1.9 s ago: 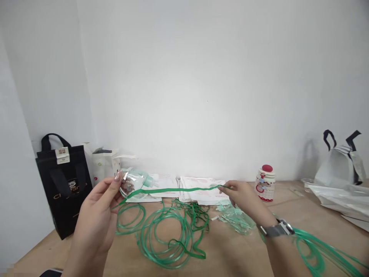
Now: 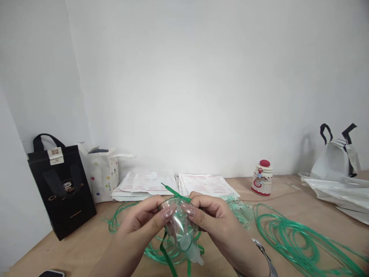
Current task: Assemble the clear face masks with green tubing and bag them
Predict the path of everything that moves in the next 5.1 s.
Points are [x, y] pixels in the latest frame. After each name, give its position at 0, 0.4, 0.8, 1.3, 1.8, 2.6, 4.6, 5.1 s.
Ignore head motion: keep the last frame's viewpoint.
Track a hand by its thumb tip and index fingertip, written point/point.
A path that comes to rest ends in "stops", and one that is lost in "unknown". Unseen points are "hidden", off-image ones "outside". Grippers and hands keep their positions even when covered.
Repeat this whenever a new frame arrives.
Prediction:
clear face mask with green strap: [181, 227] [177, 227] [182, 240] [195, 253] [193, 247] [191, 249] [192, 266] [197, 267]
left hand: [171, 206]/[178, 217] [171, 204]/[177, 212] [178, 213]/[179, 231] [193, 224]/[192, 242] [189, 218]/[191, 234] [184, 227]/[182, 243] unknown
right hand: [186, 207]/[191, 222] [182, 208]/[190, 228] [189, 206]/[189, 231] [199, 215]/[203, 238] [191, 204]/[185, 213] [196, 225]/[189, 241] [197, 246]/[210, 267] [201, 237]/[201, 261]

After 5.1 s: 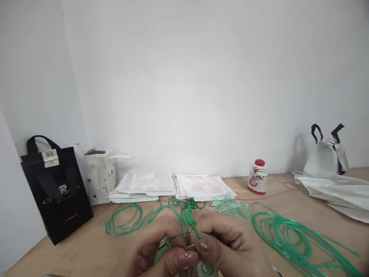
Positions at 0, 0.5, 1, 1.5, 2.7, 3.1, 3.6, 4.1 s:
clear face mask with green strap: [193, 263] [200, 257] [200, 254] [192, 250] [174, 226] [171, 224] [180, 230] [182, 246]
left hand: [195, 251]/[196, 265] [192, 240]/[187, 260] [194, 235]/[190, 248] [187, 228]/[189, 248] [170, 197]/[168, 212] [167, 197]/[162, 212] [175, 207]/[178, 216] [180, 219]/[185, 230]
right hand: [197, 234]/[197, 257] [196, 224]/[200, 237] [194, 226]/[199, 235] [189, 215]/[194, 236] [193, 217]/[206, 222] [207, 223]/[238, 237] [186, 211]/[186, 218] [184, 213]/[194, 241]

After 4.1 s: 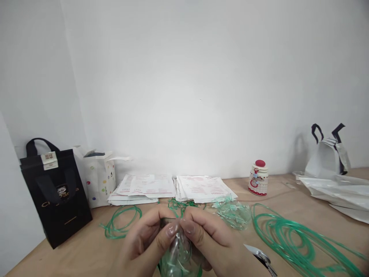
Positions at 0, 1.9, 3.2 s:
clear face mask with green strap: [179, 251] [183, 248] [172, 229]
left hand: [178, 223]/[182, 234] [175, 218]/[178, 235] [165, 204]/[164, 214]
right hand: [181, 216]/[192, 245] [180, 210]/[187, 231] [198, 198]/[200, 192]

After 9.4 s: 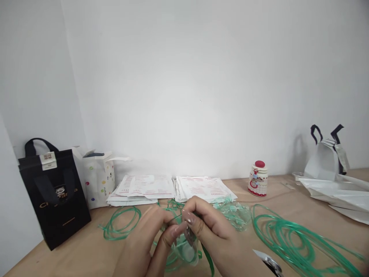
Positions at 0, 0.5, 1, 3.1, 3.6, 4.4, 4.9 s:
clear face mask with green strap: [186, 241] [189, 251] [187, 249] [182, 264] [181, 259] [191, 210] [178, 219]
left hand: [180, 224]/[177, 239] [188, 225]/[180, 242] unknown
right hand: [184, 209]/[185, 227] [195, 214]/[199, 228] [185, 206]/[182, 225] [187, 250]/[189, 245] [183, 247]/[187, 245] [201, 187]/[191, 193] [211, 180]/[202, 178]

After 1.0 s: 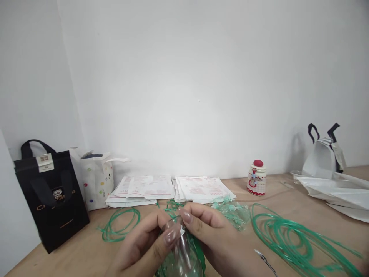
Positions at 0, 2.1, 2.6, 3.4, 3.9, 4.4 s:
clear face mask with green strap: [184, 250] [179, 265] [178, 260] [189, 210] [176, 219] [175, 272]
right hand: [182, 207]/[179, 225] [184, 250]/[187, 246] [180, 248]/[185, 246] [198, 187]/[189, 194] [209, 180]/[200, 178] unknown

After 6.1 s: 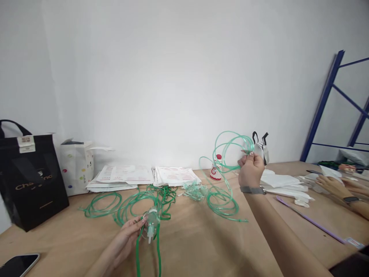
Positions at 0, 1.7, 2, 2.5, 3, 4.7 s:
clear face mask with green strap: [151, 223] [160, 234] [160, 235] [160, 235] hidden hidden
coil of green tubing: [232, 152] hidden [221, 204] [239, 208] [258, 213] [173, 206]
left hand: [148, 220]/[149, 218] [156, 233]/[157, 234] stops

